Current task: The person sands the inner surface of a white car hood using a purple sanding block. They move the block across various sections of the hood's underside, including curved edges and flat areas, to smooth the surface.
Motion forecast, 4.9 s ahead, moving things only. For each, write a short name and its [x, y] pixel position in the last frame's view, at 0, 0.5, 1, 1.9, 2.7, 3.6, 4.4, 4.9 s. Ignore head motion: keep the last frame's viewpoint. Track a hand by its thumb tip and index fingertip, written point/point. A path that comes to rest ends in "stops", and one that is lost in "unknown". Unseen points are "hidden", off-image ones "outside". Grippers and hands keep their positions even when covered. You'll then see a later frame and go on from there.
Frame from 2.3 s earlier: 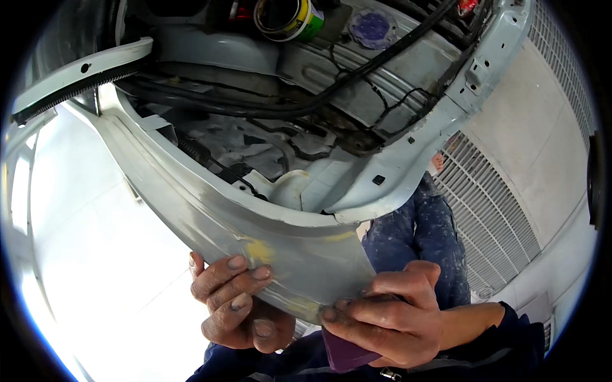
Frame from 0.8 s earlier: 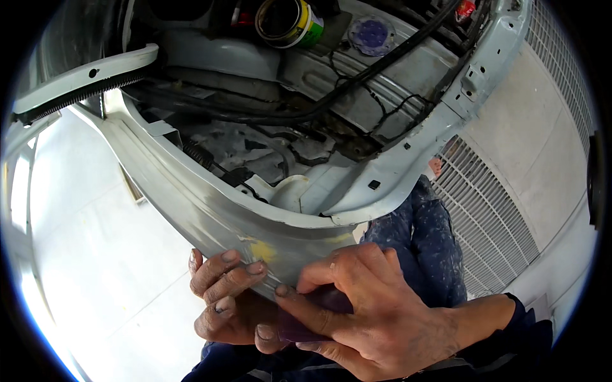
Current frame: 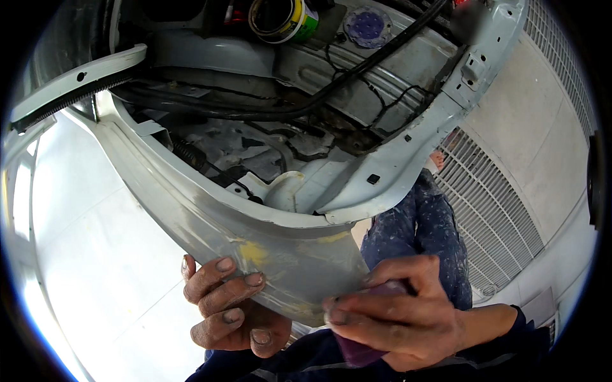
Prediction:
purple sandpaper sheet: [367, 329] [322, 337] [326, 349] [295, 335] [306, 336] [297, 296] [272, 299] [273, 298]
left hand: [249, 336]/[234, 316] [249, 343]/[219, 317] [252, 346]/[202, 320] [248, 357]/[192, 317] [251, 352]/[194, 312] [249, 353]/[194, 322] [243, 374]/[190, 335] [247, 360]/[197, 326]
right hand: [353, 327]/[333, 312] [305, 332]/[280, 315] [317, 372]/[298, 352] [296, 363]/[266, 335] [300, 345]/[274, 317] [298, 326]/[277, 289] [282, 337]/[262, 298] [278, 334]/[261, 300]

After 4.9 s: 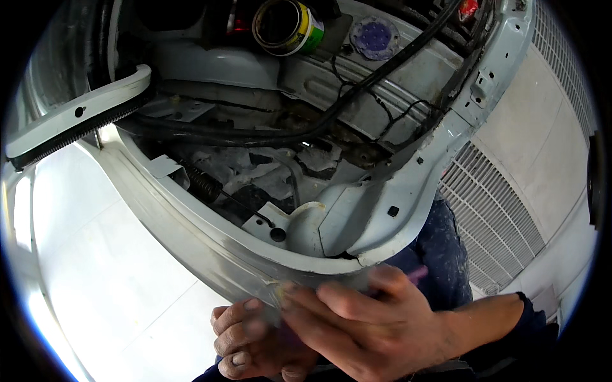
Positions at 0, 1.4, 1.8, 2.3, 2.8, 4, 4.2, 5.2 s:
purple sandpaper sheet: [306, 325] [324, 326] [365, 302] [366, 303] [353, 299] [358, 295] [376, 286] [375, 281]
left hand: [282, 379]/[235, 356] [283, 373]/[231, 344] [285, 368]/[242, 332] [287, 370]/[252, 334] [285, 370]/[254, 336] [290, 370]/[254, 335] outside/[250, 347] [294, 348]/[284, 311]
right hand: [311, 354]/[297, 329] [326, 339]/[310, 315] [367, 316]/[351, 298] [368, 318]/[354, 300] [363, 317]/[348, 297] [371, 313]/[363, 293] [378, 307]/[373, 289] [386, 303]/[372, 288]

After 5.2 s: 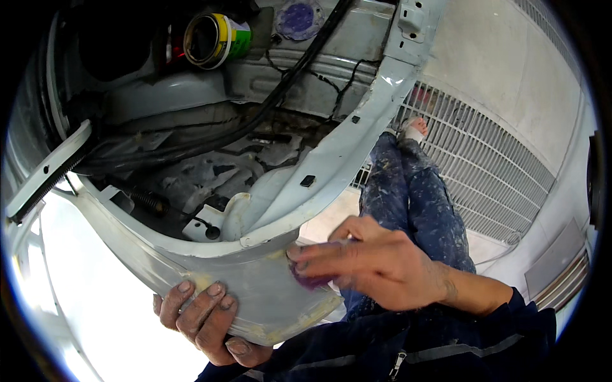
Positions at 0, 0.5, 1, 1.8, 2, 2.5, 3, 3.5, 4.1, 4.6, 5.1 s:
purple sandpaper sheet: [314, 269] [334, 288] [344, 294] [361, 250] [326, 267] [338, 297] [347, 308] [339, 315] [343, 310] [390, 254] [429, 238]
left hand: [238, 346]/[225, 309] [239, 347]/[229, 312] [241, 353]/[226, 317] [237, 351]/[233, 325] [238, 346]/[231, 324] [247, 346]/[232, 322] [245, 346]/[236, 322] [248, 348]/[238, 323] [247, 348]/[236, 326] [249, 344]/[244, 322] [359, 275]/[352, 267]
right hand: [337, 292]/[308, 277] [344, 305]/[315, 291] [349, 304]/[318, 296] [365, 272]/[340, 260] [342, 278]/[312, 268] [343, 318]/[315, 308] [347, 326]/[323, 317] [352, 323]/[328, 320] [356, 323]/[342, 309] [383, 287]/[364, 281] [436, 246]/[421, 236]

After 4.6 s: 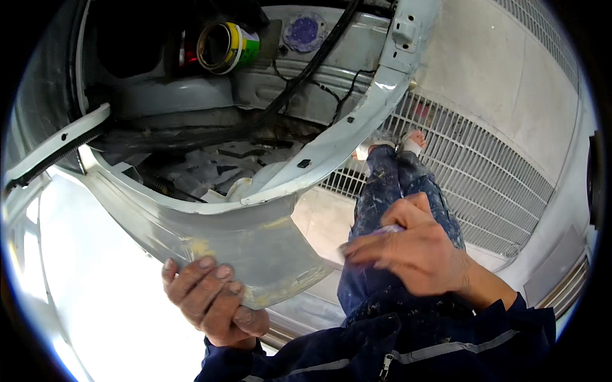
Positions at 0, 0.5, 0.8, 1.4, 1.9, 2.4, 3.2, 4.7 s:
purple sandpaper sheet: [381, 239] [420, 230] [437, 242] [400, 265] [335, 324] [239, 236] [304, 140] hidden
left hand: [235, 317]/[233, 296] [350, 262]/[343, 253] [416, 287]/[410, 244] [368, 292]/[378, 268] [323, 337]/[342, 309] [231, 248]/[242, 234] [282, 218]/[287, 207] [197, 216]/[176, 191]
right hand: [374, 272]/[355, 265] [427, 238]/[412, 227] [444, 263]/[430, 216] [427, 236]/[422, 214] [338, 318]/[295, 313] [247, 238]/[231, 224] [299, 139]/[298, 140] unknown

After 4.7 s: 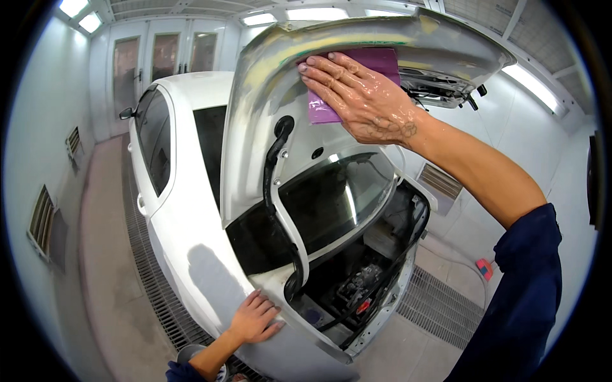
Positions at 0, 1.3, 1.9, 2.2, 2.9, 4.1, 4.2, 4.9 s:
purple sandpaper sheet: [352, 86] [369, 81] [354, 82] [435, 92] [396, 86] [354, 83] [400, 86] [395, 84]
right hand: [352, 96]/[318, 71] [367, 99]/[333, 70] [363, 99]/[329, 69] [423, 109]/[393, 71] [401, 109]/[370, 71] [348, 101]/[324, 65] [392, 105]/[369, 64] [391, 100]/[368, 62]

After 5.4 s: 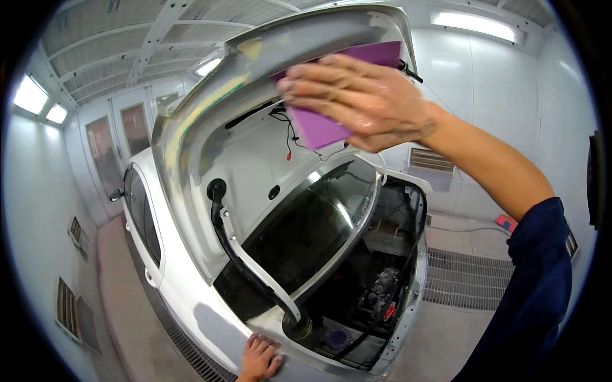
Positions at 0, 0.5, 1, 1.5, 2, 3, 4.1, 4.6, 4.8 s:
purple sandpaper sheet: [337, 94] [291, 115] [351, 100] [268, 84] [266, 88] [272, 87] [286, 231] [297, 207] [316, 162]
left hand: [283, 363]/[280, 350] [279, 367]/[276, 354] [283, 368]/[280, 354] [284, 366]/[279, 354] [282, 368]/[276, 354] [282, 367]/[275, 355] [326, 45]/outside [244, 88]/[190, 23] [231, 93]/[188, 38]
right hand: [348, 117]/[300, 93] [289, 139]/[252, 107] [317, 136]/[332, 65] [216, 75]/[311, 56] [209, 102]/[302, 57] [214, 113]/[304, 56] [282, 244]/[270, 212] [297, 216]/[312, 160] [295, 178]/[333, 122]

